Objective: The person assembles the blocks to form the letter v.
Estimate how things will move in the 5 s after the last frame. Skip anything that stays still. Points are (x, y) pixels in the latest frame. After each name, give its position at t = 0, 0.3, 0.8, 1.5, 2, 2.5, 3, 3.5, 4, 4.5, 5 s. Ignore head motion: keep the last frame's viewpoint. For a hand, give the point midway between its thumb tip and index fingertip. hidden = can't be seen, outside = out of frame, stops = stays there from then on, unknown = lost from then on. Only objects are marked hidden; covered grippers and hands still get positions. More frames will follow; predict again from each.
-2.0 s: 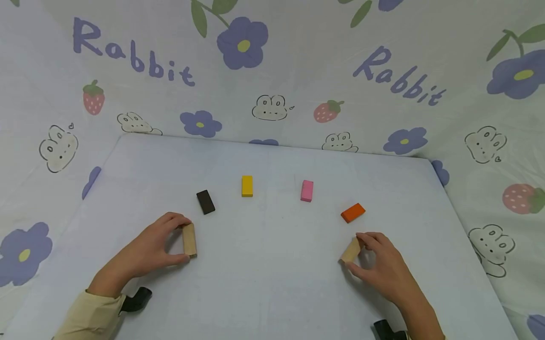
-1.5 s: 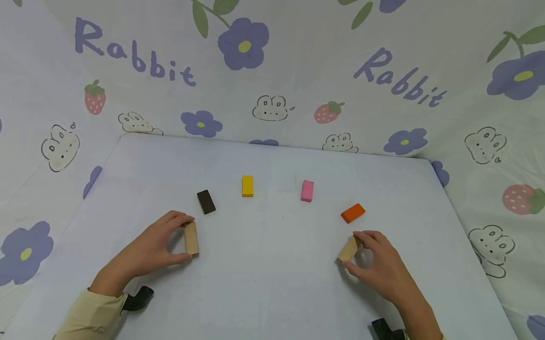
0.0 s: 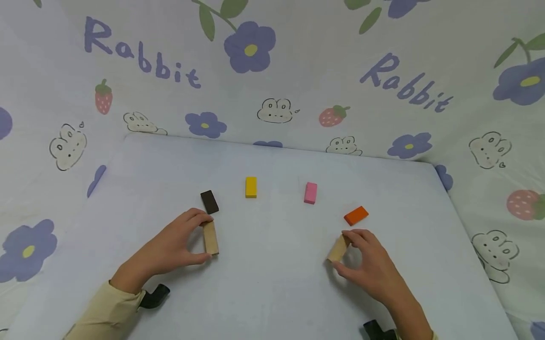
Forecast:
plain wooden block: (210, 239) (215, 240) (228, 241) (240, 243) (245, 241) (253, 241) (259, 239) (265, 237) (268, 237) stops
plain wooden block: (339, 248) (330, 249) (328, 249) (322, 251) (319, 249) (312, 247) (306, 243) (302, 240) (299, 239) (297, 239) (291, 240)
left hand: (223, 231) (226, 232) (238, 235) (249, 237) (253, 235) (261, 234) (266, 234) (271, 232) (274, 232) stops
right hand: (337, 242) (329, 242) (327, 242) (321, 243) (319, 241) (313, 239) (308, 237) (304, 235) (300, 234) (298, 234) (293, 235)

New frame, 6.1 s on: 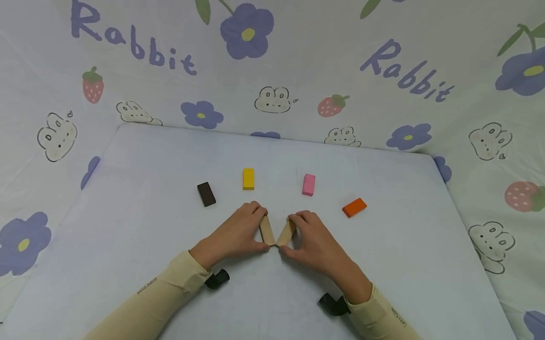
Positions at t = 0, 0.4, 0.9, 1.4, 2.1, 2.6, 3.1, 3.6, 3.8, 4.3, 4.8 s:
left hand: (273, 225) (273, 225) (273, 226) (273, 225) (282, 227) (287, 254) stops
right hand: (289, 228) (289, 228) (289, 228) (288, 227) (309, 216) (336, 204) (350, 201) (346, 197) (343, 194) (335, 189) (330, 186)

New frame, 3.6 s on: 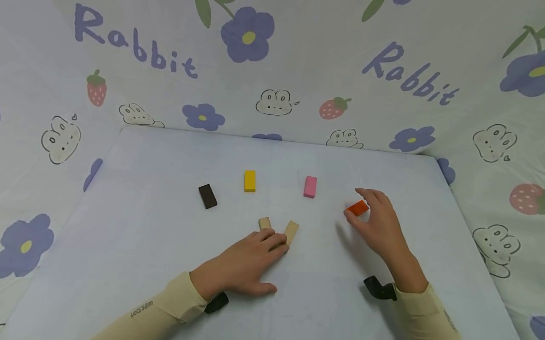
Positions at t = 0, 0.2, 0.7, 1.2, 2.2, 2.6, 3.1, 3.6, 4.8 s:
right hand: (348, 199) (345, 196) (337, 191) (332, 188) (324, 183) (322, 184) (318, 183) stops

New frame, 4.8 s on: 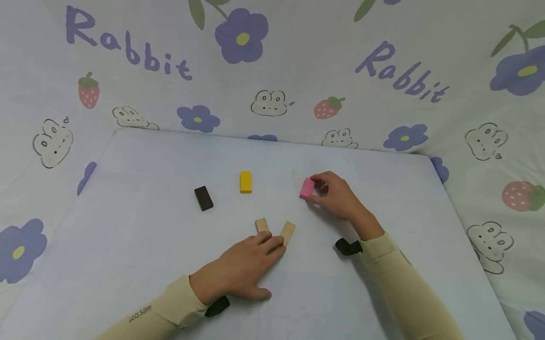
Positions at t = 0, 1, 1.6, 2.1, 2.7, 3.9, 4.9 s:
pink block: (307, 189) (307, 190) (306, 194) (305, 195) (305, 197) (300, 205) (297, 211)
right hand: (311, 187) (311, 189) (309, 192) (310, 193) (309, 196) (304, 204) (302, 209)

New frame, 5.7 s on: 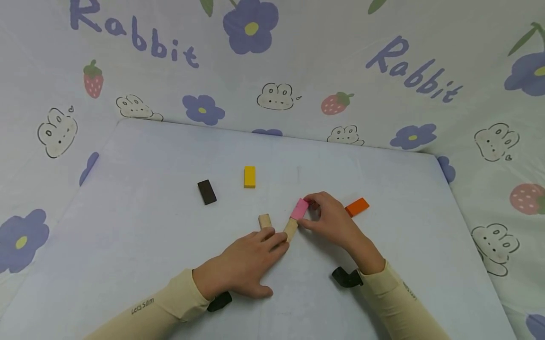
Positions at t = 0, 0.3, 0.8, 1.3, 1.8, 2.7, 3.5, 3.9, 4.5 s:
right hand: (304, 208) (304, 207) (307, 205) (307, 203) (311, 198) (332, 195) (350, 194) (356, 197) (359, 198)

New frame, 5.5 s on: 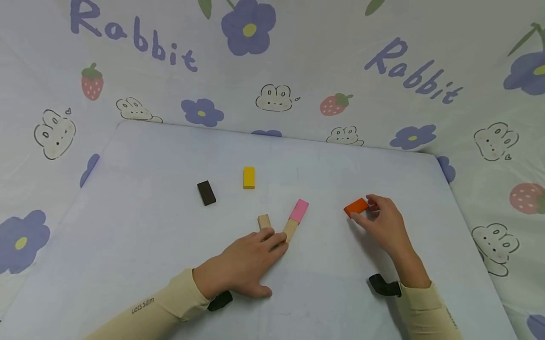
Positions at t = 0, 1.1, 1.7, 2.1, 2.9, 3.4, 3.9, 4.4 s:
orange block: (356, 208) (356, 207) (357, 208) (355, 206) (341, 199) (337, 196) (332, 194) (328, 192)
right hand: (356, 203) (356, 205) (355, 204) (355, 202) (342, 196) (338, 193) (333, 191) (330, 189)

